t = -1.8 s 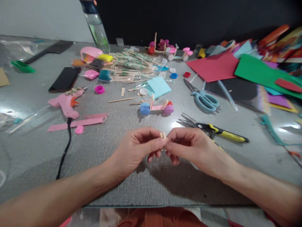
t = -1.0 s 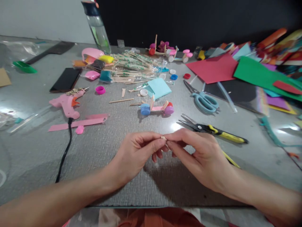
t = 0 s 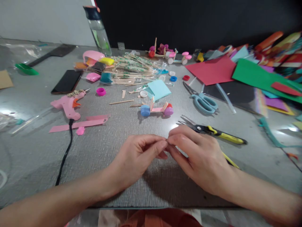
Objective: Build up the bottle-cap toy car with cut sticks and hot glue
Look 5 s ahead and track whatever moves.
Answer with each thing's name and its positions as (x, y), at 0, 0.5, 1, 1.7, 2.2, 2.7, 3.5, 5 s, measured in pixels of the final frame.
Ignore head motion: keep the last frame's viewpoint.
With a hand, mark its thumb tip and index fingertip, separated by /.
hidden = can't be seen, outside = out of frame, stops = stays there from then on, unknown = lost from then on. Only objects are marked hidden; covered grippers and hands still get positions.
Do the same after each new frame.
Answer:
yellow and black snips: (212, 132) (212, 132) (212, 132) (212, 132) (212, 132) (212, 135) (211, 138) (205, 140)
short cut wooden sticks: (167, 141) (165, 140) (166, 140) (167, 142) (165, 134) (161, 129) (160, 127) (158, 126)
left hand: (168, 143)/(173, 152) (164, 137)/(167, 152) (164, 140)/(164, 149) (167, 144)/(164, 155) (162, 136)/(160, 144) (157, 132)/(157, 138) (156, 130)/(157, 136) (155, 127)/(153, 137)
right hand: (170, 145)/(170, 150) (171, 144)/(170, 148) (170, 145)/(170, 148) (171, 144)/(172, 151) (189, 129)/(187, 132) unknown

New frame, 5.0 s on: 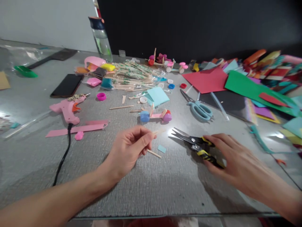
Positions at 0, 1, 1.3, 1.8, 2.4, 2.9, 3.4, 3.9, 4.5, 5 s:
short cut wooden sticks: (159, 132) (167, 150) (175, 112) (170, 111) (160, 140) (161, 142) (164, 139) (164, 141) (158, 131) (158, 132)
left hand: (156, 134)/(154, 143) (168, 151)/(167, 158) (161, 141)/(164, 146) (159, 140)/(160, 146) (163, 142)/(161, 150) (163, 142)/(162, 151) (158, 139)/(158, 148) (161, 140)/(163, 152) (154, 132)/(156, 137) (156, 135)/(157, 137)
right hand: (204, 157)/(203, 138) (170, 148)/(174, 155) (174, 112)/(181, 117) (170, 111)/(177, 114) (162, 143)/(167, 146) (159, 144)/(168, 147) (171, 138)/(172, 143) (170, 139)/(174, 146) (169, 143)/(171, 148) (168, 153)/(169, 156)

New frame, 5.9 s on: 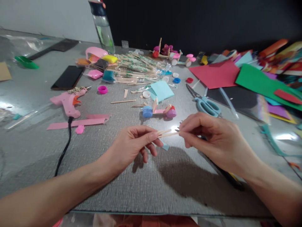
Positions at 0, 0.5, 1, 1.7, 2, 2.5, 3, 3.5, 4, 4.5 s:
short cut wooden sticks: (163, 132) (163, 134) (159, 128) (160, 133) (158, 135) (161, 143) stops
longer wooden stick: (169, 135) (168, 135) (165, 138) (163, 143) (164, 142) (168, 141) (157, 138) (157, 122) (158, 135) (161, 128)
left hand: (160, 133)/(163, 142) (162, 135)/(162, 145) (156, 130)/(157, 136) (158, 135)/(158, 138) (156, 137)/(156, 140) (160, 138)/(159, 139) (157, 136)/(156, 141) (154, 131)/(150, 137) (159, 137)/(157, 144) (160, 141)/(158, 143)
right hand: (181, 133)/(184, 137) (179, 133)/(179, 135) (178, 138)/(175, 143) (174, 139)/(173, 143) (176, 138)/(174, 142) (177, 138)/(174, 142) (181, 130)/(178, 127) (160, 135)/(160, 138) (162, 137)/(163, 139) (160, 136)/(163, 137)

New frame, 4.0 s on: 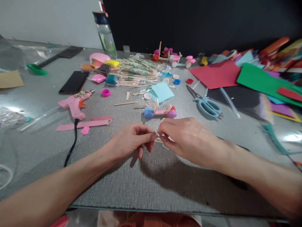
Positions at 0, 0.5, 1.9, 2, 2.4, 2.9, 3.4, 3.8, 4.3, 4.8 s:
yellow and black snips: (231, 145) (231, 145) (231, 145) (208, 144) (208, 143) (196, 150) (190, 154) (190, 150) (187, 148) (184, 149)
longer wooden stick: (158, 134) (161, 127) (163, 125) (164, 125) (164, 125) (166, 128) (171, 133) (167, 131) (165, 127) (165, 131)
left hand: (159, 136)/(158, 144) (161, 140)/(158, 143) (162, 137)/(162, 144) (162, 137)/(162, 145) (163, 137)/(162, 143) (164, 140)/(163, 146) (164, 147)/(166, 149) (165, 141)/(164, 149) (163, 138)/(163, 146) (164, 141)/(164, 146)
right hand: (162, 137)/(163, 139) (160, 136)/(163, 137) (217, 156)/(221, 149) (220, 159)/(222, 150) (217, 156)/(218, 140) (210, 168)/(196, 139) (206, 173)/(186, 141) (200, 167)/(179, 141) (194, 162)/(177, 144) (195, 165)/(181, 149)

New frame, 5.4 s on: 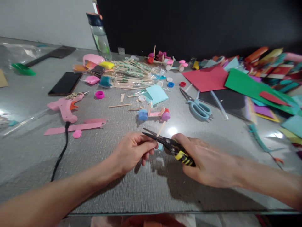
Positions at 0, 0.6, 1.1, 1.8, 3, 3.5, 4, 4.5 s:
yellow and black snips: (176, 149) (196, 138) (199, 135) (204, 130) stops
short cut wooden sticks: (156, 144) (156, 144) (156, 144) (156, 144) (157, 142) (157, 133) (157, 136) (155, 137)
longer wooden stick: (161, 129) (160, 143) (155, 137) (163, 136) hidden hidden hidden hidden
left hand: (160, 145)/(157, 151) (159, 146)/(157, 155) (158, 139)/(155, 146) (154, 145)/(154, 139) (154, 145)/(153, 149) (165, 152)/(163, 128) (156, 136)/(158, 138) (155, 137)/(158, 140)
right hand: (185, 164)/(175, 149) (195, 147)/(190, 134) unknown

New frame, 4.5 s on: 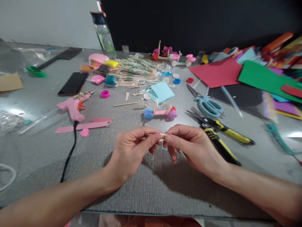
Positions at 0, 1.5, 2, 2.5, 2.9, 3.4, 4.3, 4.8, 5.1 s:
short cut wooden sticks: (162, 137) (156, 142) (162, 133) (157, 132) (161, 140) (160, 141) (159, 133) (160, 134) (161, 135)
left hand: (162, 136)/(165, 139) (167, 146)/(163, 148) (168, 142)/(170, 140) (164, 136)/(166, 143) (161, 144)/(162, 151) (163, 145)/(163, 152) (171, 142)/(161, 150) (172, 143)/(166, 148) (171, 145)/(165, 152)
right hand: (164, 137)/(165, 144) (160, 156)/(166, 154) (166, 139)/(171, 145) (162, 143)/(161, 144) (165, 141)/(163, 145) (165, 143)/(164, 146) (164, 143)/(162, 142) (162, 144)/(161, 140) (161, 145)/(163, 143)

